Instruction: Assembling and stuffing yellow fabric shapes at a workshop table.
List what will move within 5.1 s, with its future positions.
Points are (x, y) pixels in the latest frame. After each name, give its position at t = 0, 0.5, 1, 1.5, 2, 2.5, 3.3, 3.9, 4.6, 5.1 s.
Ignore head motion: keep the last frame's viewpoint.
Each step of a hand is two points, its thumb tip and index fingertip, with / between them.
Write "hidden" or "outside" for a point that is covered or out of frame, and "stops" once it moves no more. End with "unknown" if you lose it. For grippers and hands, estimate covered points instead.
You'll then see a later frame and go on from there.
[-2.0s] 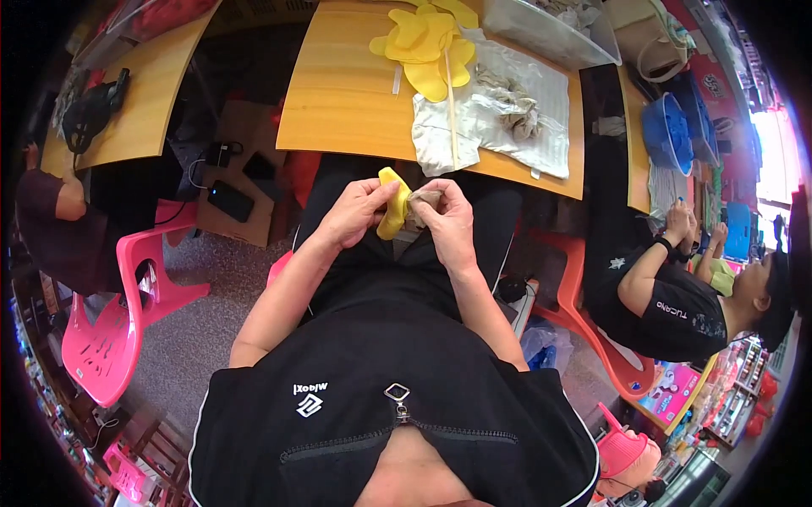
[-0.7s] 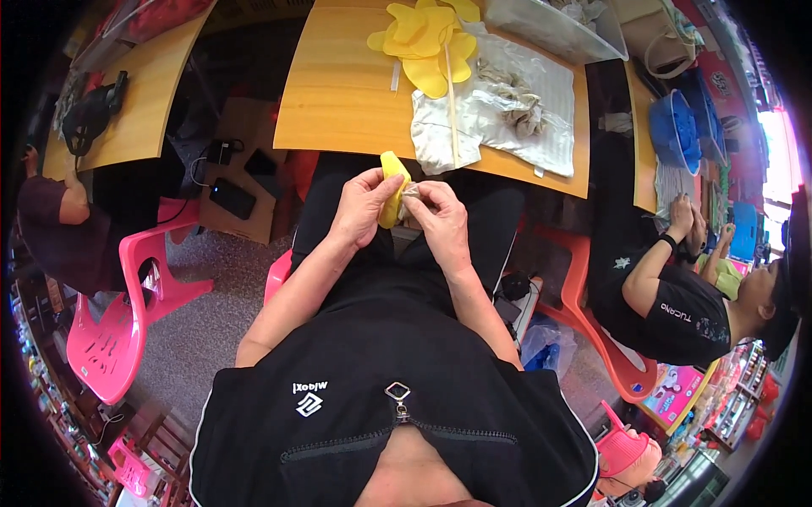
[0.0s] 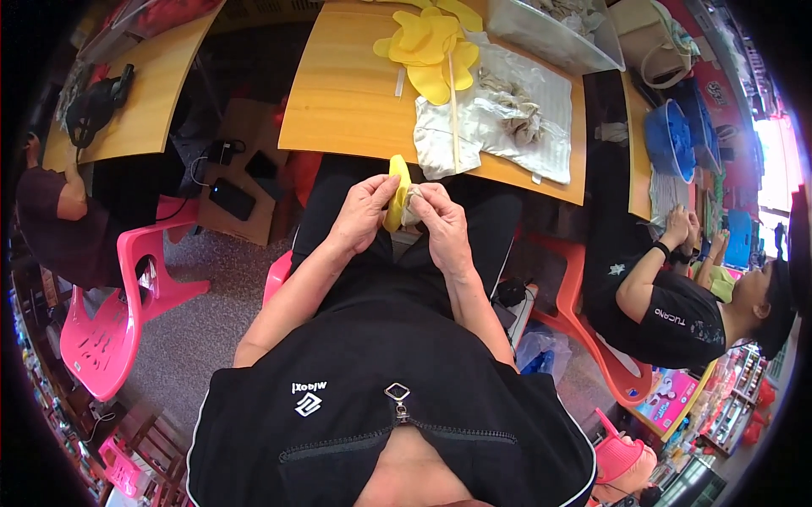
yellow fabric shape: (398, 190) (397, 188) (401, 183) (406, 194) (406, 197) (401, 196) (393, 121) (379, 105) (361, 158) (362, 162)
beige stuffing packet in clear plastic: (411, 205) (407, 207) (410, 206) (415, 212) (423, 208) (418, 203) (420, 144) (399, 110) hidden hidden
left hand: (396, 178)/(406, 184) (394, 180)/(389, 175) (400, 192)/(399, 187) (406, 201)/(405, 194) (411, 205)/(403, 179) (406, 199)/(406, 184) (365, 177)/(373, 168) (367, 180)/(379, 176) (368, 163)/(379, 152) (370, 165)/(387, 158)
right hand: (414, 199)/(406, 189) (410, 201)/(413, 196) (417, 196)/(417, 192) (420, 194)/(422, 193) (420, 202)/(421, 190) (423, 198)/(424, 187) (406, 151)/(412, 127) (401, 118)/(394, 99) (370, 172)/(369, 148) (385, 169)/(382, 153)

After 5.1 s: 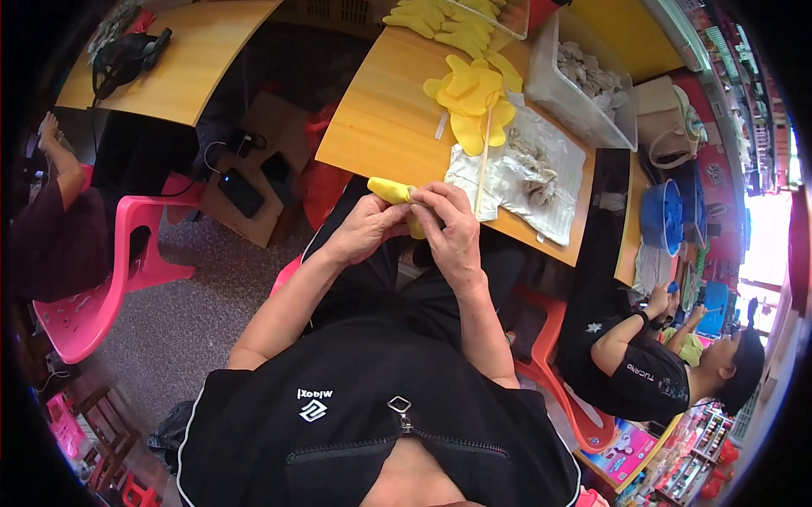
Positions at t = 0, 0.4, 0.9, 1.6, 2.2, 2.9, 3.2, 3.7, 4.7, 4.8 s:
yellow fabric shape: (400, 195) (397, 202) (402, 202) (396, 198) (398, 203) (379, 196) (380, 206) (391, 206) stops
left hand: (406, 200)/(420, 196) (402, 198)/(424, 198) (397, 191)/(408, 187) (390, 183)/(403, 179) (396, 187)/(404, 181) (371, 164)/(385, 170) (364, 159)/(384, 169) (384, 168)/(406, 164) (399, 206)/(398, 194) (402, 209)/(398, 194)
right hand: (421, 207)/(421, 191) (415, 212)/(421, 184) (417, 209)/(430, 184) (408, 214)/(412, 197) (408, 213)/(412, 208) (392, 211)/(396, 206) (402, 214)/(406, 200) (411, 210)/(410, 200) (408, 210)/(405, 210) (409, 209)/(406, 210)

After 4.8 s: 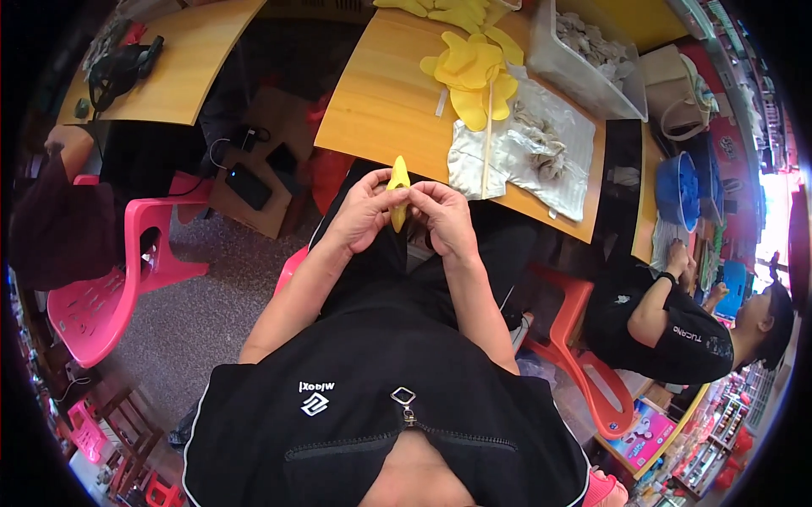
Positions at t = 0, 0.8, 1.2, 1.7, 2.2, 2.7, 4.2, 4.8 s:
yellow fabric shape: (400, 189) (407, 186) (402, 184) (409, 192) (404, 187) (405, 180) (415, 124) (394, 146)
left hand: (404, 189)/(401, 174) (411, 195)/(403, 175) (406, 180)/(401, 165) (395, 178)/(406, 173) (393, 176)/(402, 174) (393, 174)/(396, 163) (375, 196)/(381, 189) (389, 184)/(380, 152)
right hand: (413, 189)/(410, 189) (420, 198)/(425, 186) (418, 195)/(425, 180) (428, 195)/(427, 181) (417, 206)/(422, 193) (415, 198)/(425, 185) (430, 128)/(429, 118) (408, 154)/(409, 146)

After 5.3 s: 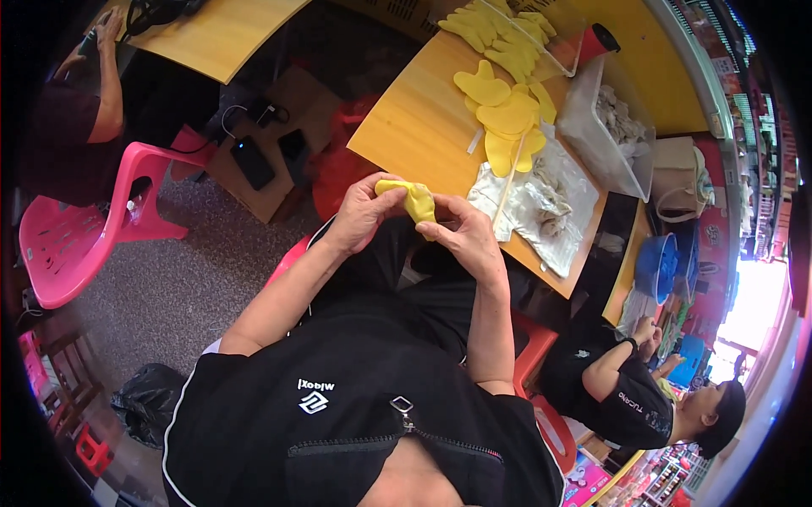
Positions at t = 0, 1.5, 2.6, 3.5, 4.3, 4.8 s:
yellow fabric shape: (415, 198) (416, 180) (421, 226) (448, 150) (433, 181) (423, 198)
left hand: (401, 193)/(406, 185) (404, 177)/(415, 165) (422, 222)/(425, 215) outside/(366, 502) (424, 191)/(429, 175) (405, 191)/(410, 176)
right hand: (420, 224)/(425, 204) (428, 203)/(442, 181) (441, 220)/(446, 216) (450, 162)/(453, 153) (451, 193)/(451, 178) (425, 212)/(432, 206)

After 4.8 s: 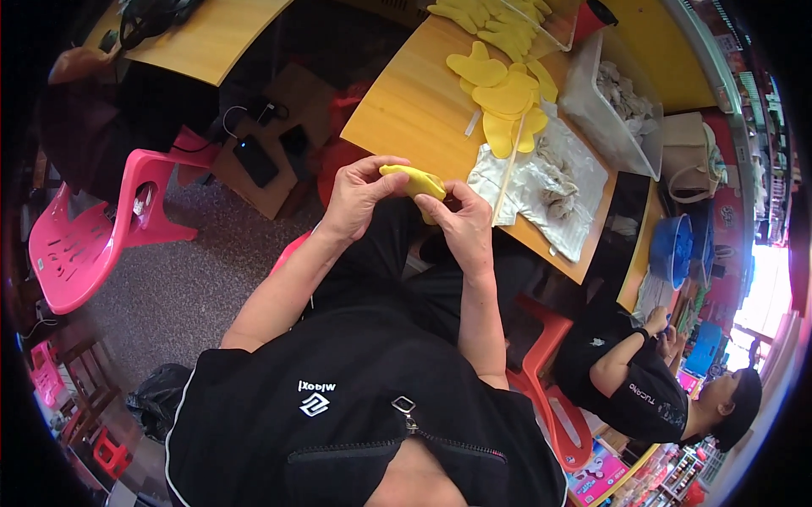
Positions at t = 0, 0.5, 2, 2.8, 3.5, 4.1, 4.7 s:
yellow fabric shape: (419, 183) (441, 132) outside outside outside outside outside
left hand: (399, 177)/(404, 162) (345, 161)/(362, 154) outside outside outside outside outside
right hand: (421, 197)/(429, 190) (448, 141)/(456, 139) (397, 262)/(387, 245) (397, 253)/(384, 244) (402, 252)/(389, 244) (404, 255)/(393, 246) (403, 248)/(392, 239)

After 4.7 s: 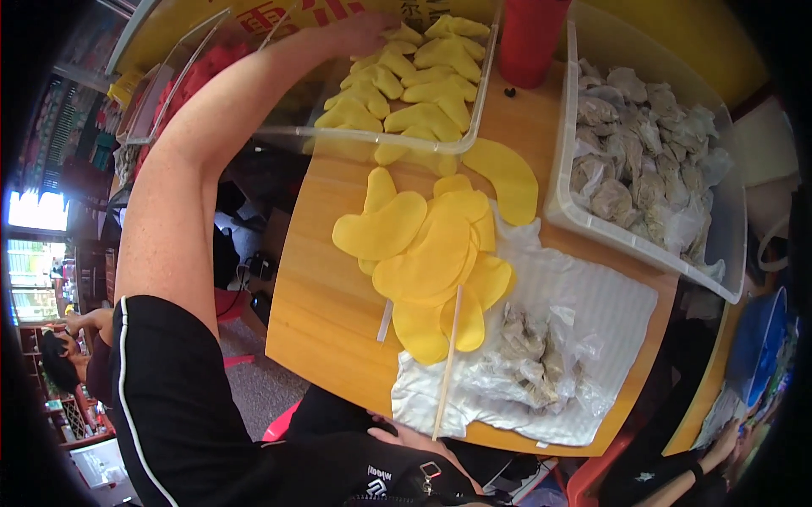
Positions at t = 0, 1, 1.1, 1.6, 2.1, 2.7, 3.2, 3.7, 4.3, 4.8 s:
yellow fabric shape: (382, 229) (316, 213) (309, 251) (374, 418) (384, 456) (372, 430) (386, 433) (377, 432) (375, 426) (385, 422)
left hand: (388, 34)/(396, 23) (323, 228)/(322, 218) (305, 267)/(303, 254) (350, 431)/(351, 415) (369, 478)/(366, 466) (377, 454)/(373, 441) (377, 441)/(388, 439) (377, 437)/(380, 430) (375, 435)/(372, 422) (385, 426)/(383, 418)
right hand: (370, 429)/(371, 411) (352, 385)/(360, 363) (377, 373)/(396, 357) (383, 443)/(383, 439) (373, 462)/(380, 454) (381, 458)/(383, 450) (370, 464)/(376, 454) (365, 463)/(368, 454) (370, 453)/(375, 440) (389, 445)/(394, 441)

